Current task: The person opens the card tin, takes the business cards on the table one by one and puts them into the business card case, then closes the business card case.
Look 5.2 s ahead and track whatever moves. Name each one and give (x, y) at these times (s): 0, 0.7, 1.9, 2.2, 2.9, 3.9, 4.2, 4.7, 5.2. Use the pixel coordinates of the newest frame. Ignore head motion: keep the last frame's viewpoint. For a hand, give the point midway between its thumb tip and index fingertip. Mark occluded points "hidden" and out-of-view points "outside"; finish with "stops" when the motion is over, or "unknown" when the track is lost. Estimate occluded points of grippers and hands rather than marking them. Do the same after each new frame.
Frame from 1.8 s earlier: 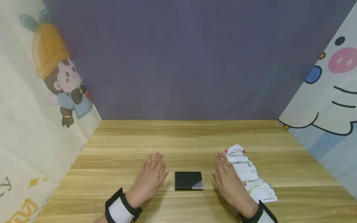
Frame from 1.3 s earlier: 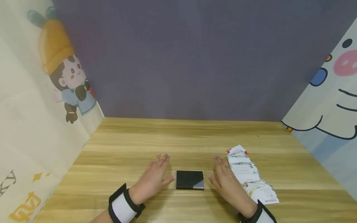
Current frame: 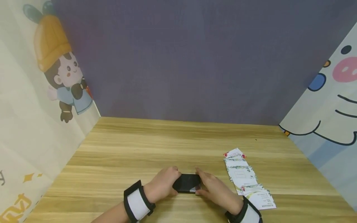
white business card with yellow design: (262, 199) (262, 199) (262, 199) (262, 199) (262, 199) (258, 200) (258, 197) (254, 188) (234, 170)
left hand: (179, 190) (181, 184) (178, 165) (177, 177) unknown
right hand: (197, 183) (198, 183) (197, 180) (200, 180) (238, 179) (251, 191) (255, 195) (249, 181) (232, 165)

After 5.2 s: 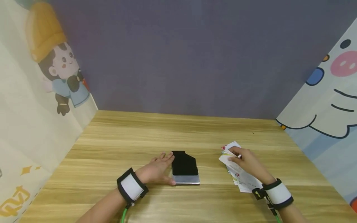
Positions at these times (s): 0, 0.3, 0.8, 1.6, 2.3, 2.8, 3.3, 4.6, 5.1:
white business card with yellow design: (232, 164) (216, 157) (197, 156) (186, 162) (185, 169) (185, 171) stops
right hand: (230, 158) (215, 152) (196, 149) (182, 157) (181, 167) (183, 172) (185, 171) (245, 178) (253, 182)

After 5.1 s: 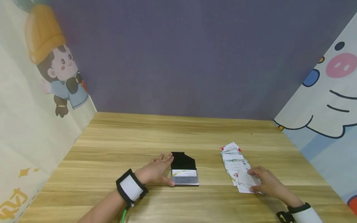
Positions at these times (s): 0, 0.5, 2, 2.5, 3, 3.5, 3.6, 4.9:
white business card with green leaves: (248, 183) (249, 180) (215, 162) (198, 159) (186, 160) (184, 165) (184, 165) (183, 173)
right hand: (252, 183) (252, 183) (219, 157) (202, 153) (189, 155) (185, 160) (185, 160) (185, 172)

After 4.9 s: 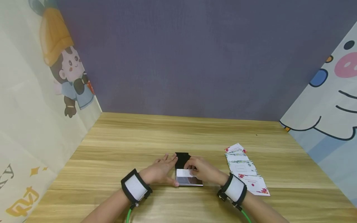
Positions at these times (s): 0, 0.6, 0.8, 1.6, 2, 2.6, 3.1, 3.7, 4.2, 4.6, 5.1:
white business card with red flowers: (255, 185) (255, 185) (255, 185) (255, 185) (255, 185) (257, 185) (256, 185) (256, 182) (248, 174) (237, 170) (222, 166)
right hand: (189, 172) (190, 172) (195, 170) (228, 173) (245, 178) (255, 183) (254, 184) (255, 176) (250, 169) (239, 166) (223, 161)

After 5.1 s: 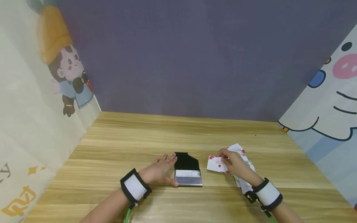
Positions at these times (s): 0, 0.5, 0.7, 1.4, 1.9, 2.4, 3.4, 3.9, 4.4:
white business card with red flowers: (219, 165) (203, 162) (199, 162) (188, 164) (188, 168) (188, 171) stops
right hand: (221, 160) (206, 157) (201, 157) (190, 160) (189, 163) (189, 168) (192, 171) (207, 170) (232, 174)

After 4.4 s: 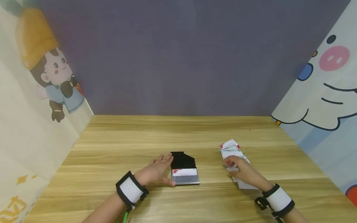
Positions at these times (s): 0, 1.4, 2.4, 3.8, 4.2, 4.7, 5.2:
plain white business card: (245, 184) (250, 181) (247, 177) (212, 162) (200, 161) (189, 161) (184, 164)
right hand: (228, 171) (245, 175) (246, 173) (215, 155) (203, 154) (192, 154) (186, 158)

